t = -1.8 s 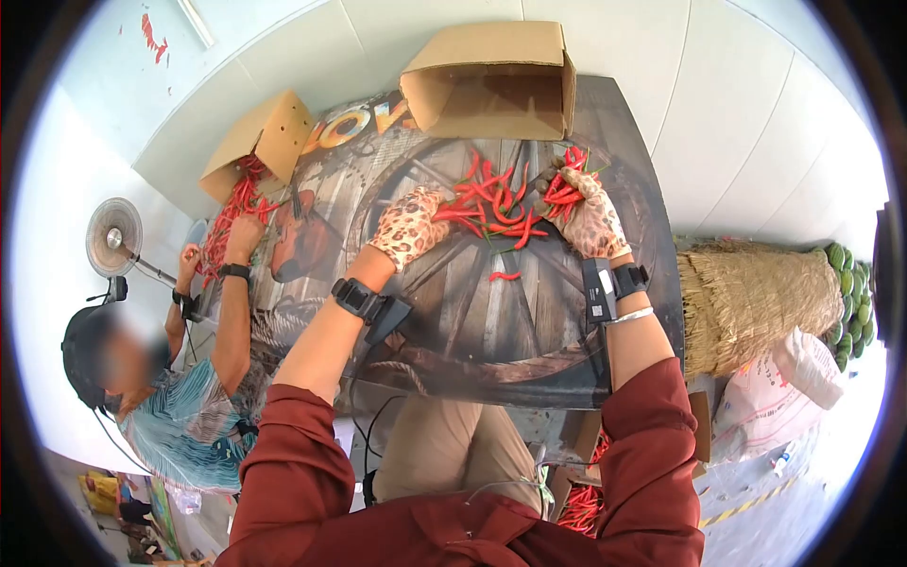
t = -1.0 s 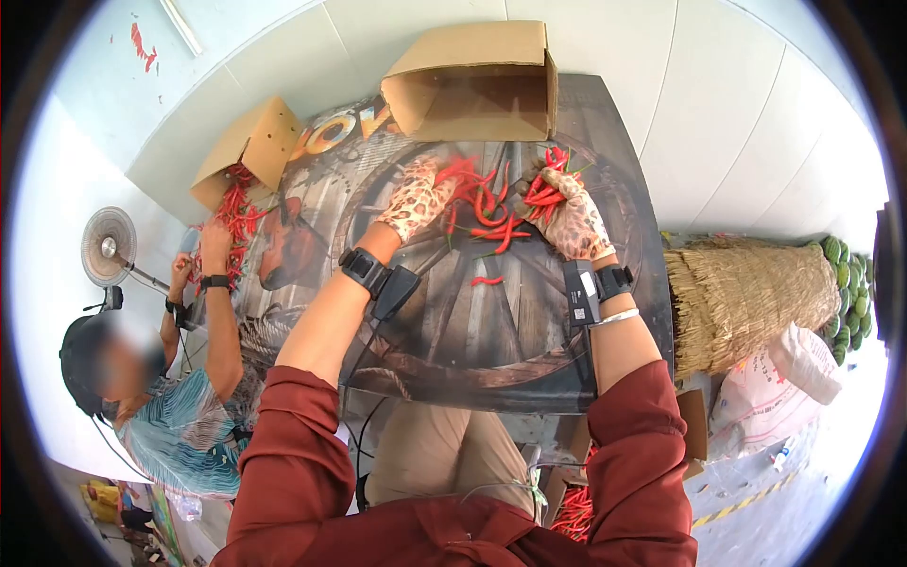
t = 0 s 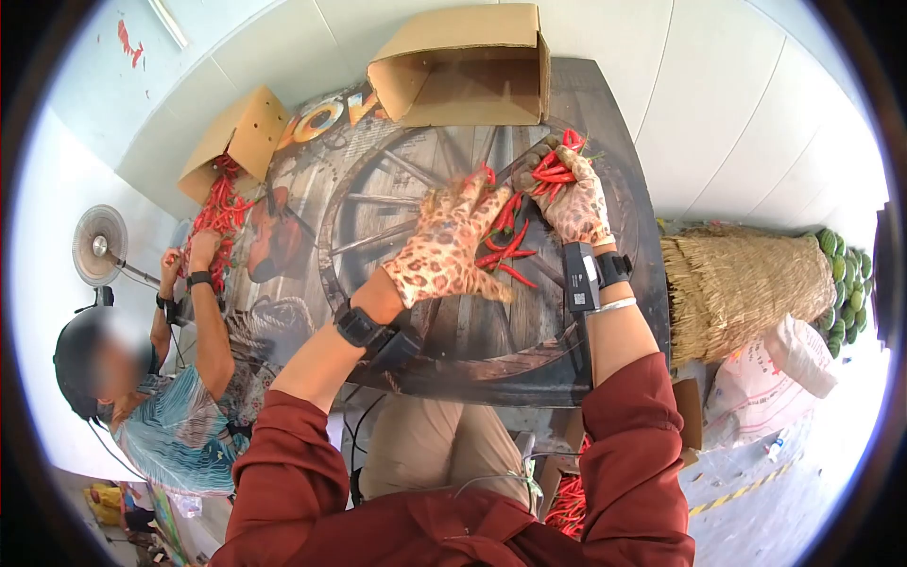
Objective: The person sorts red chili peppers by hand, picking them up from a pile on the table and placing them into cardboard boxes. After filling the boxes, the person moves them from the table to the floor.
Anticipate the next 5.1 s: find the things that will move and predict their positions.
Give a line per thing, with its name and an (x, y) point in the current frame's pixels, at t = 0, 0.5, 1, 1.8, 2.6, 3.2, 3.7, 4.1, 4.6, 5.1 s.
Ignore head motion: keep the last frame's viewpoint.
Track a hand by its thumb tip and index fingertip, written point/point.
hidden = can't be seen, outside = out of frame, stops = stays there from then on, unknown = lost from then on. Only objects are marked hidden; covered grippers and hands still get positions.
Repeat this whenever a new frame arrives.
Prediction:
bunch of red chili peppers: (554, 169) (555, 168) (555, 166) (554, 168) (552, 168) (549, 168) (503, 187) (498, 200) (498, 176) (499, 174)
handful of red chili peppers: (500, 231) (500, 231) (500, 231) (500, 231) (486, 226) (460, 191) (407, 155) (437, 165) hidden hidden
left hand: (507, 296)/(499, 186) (504, 215)/(485, 164) (507, 155)/(497, 151) (490, 166)/(477, 151) (500, 263)/(503, 188) (475, 211)/(486, 175) (454, 178)/(449, 149) (485, 186)/(475, 149) (502, 200)/(491, 145) (510, 212)/(484, 141)
right hand: (563, 151)/(554, 145) (567, 151)/(553, 143) (567, 150)/(553, 141) (563, 150)/(550, 143) (560, 152)/(548, 144) (556, 151)/(544, 143) (507, 170)/(492, 163) (509, 163)/(472, 163) (503, 170)/(477, 167) (497, 177)/(477, 172)

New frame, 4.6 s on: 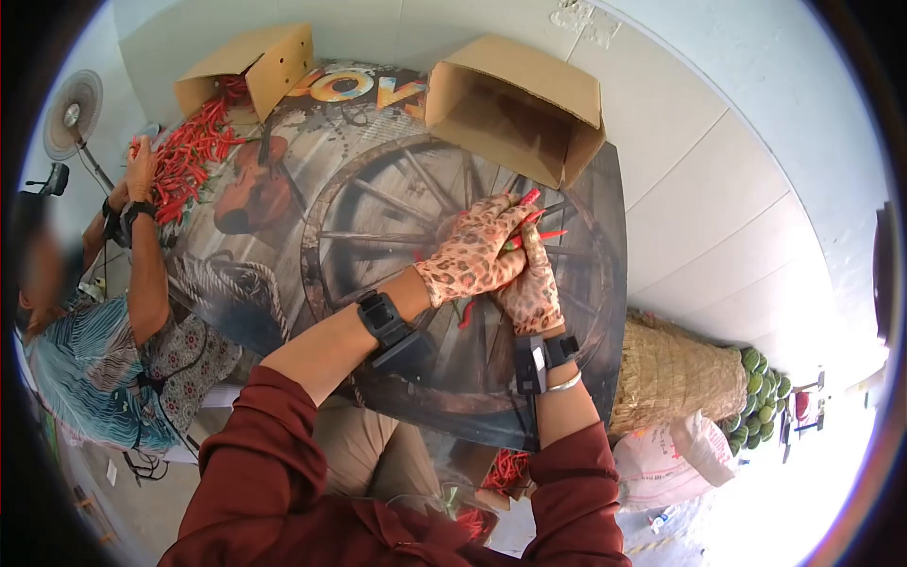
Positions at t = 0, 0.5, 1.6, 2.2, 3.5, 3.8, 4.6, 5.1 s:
bunch of red chili peppers: (524, 231) (528, 231) (537, 244) (553, 240) stops
small red chili pepper: (466, 313) (466, 313) (466, 313) (466, 313) (466, 313) (481, 318) (462, 195) hidden
left hand: (520, 254)/(531, 202) (524, 267)/(528, 197) (538, 269)/(546, 203) (484, 244)/(495, 222) (478, 297)/(460, 257) (489, 336)/(492, 285) (474, 214)/(480, 204) (540, 205)/(558, 185)
right hand: (532, 229)/(504, 213) (526, 233)/(505, 218) (545, 235)/(531, 218) (573, 231)/(561, 223) (565, 230)/(559, 221) (569, 229)/(560, 221) (559, 230)/(551, 222) (555, 231)/(541, 218)

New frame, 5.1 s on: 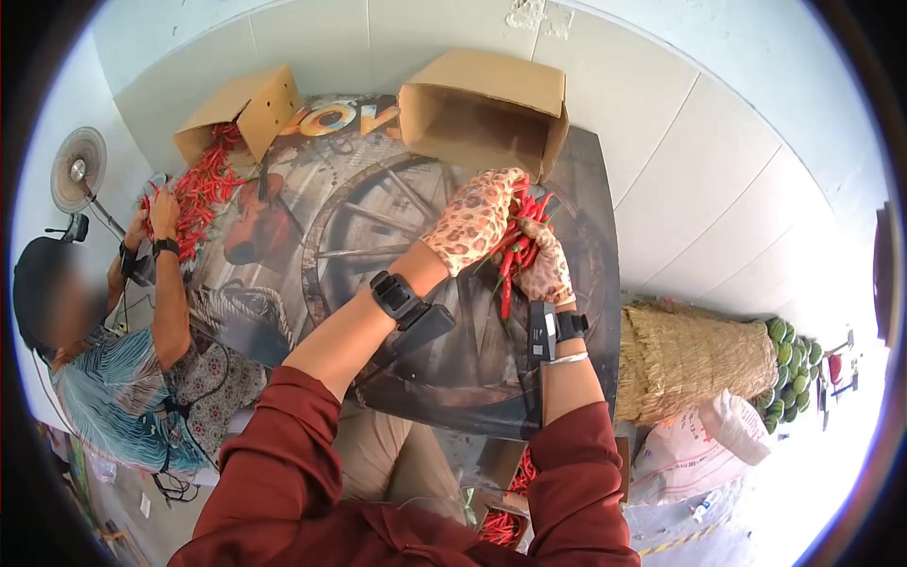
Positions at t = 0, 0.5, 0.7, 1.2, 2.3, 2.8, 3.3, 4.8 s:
curved red chili pepper: hidden hidden hidden hidden (476, 266) (467, 256) (455, 254) (412, 266)
left hand: (506, 198)/(521, 177) (520, 220)/(508, 181) (524, 232)/(512, 178) (538, 256)/(528, 197) (452, 281)/(441, 229) (459, 274)/(458, 242) (442, 256)/(440, 245) (422, 286)/(405, 267)
right hand: (527, 221)/(513, 212) (528, 217)/(514, 207) (526, 218)/(514, 207) (534, 222)/(517, 212) (537, 219)/(524, 211) (548, 214)/(533, 211) (549, 215)/(536, 210) (552, 216)/(540, 213)

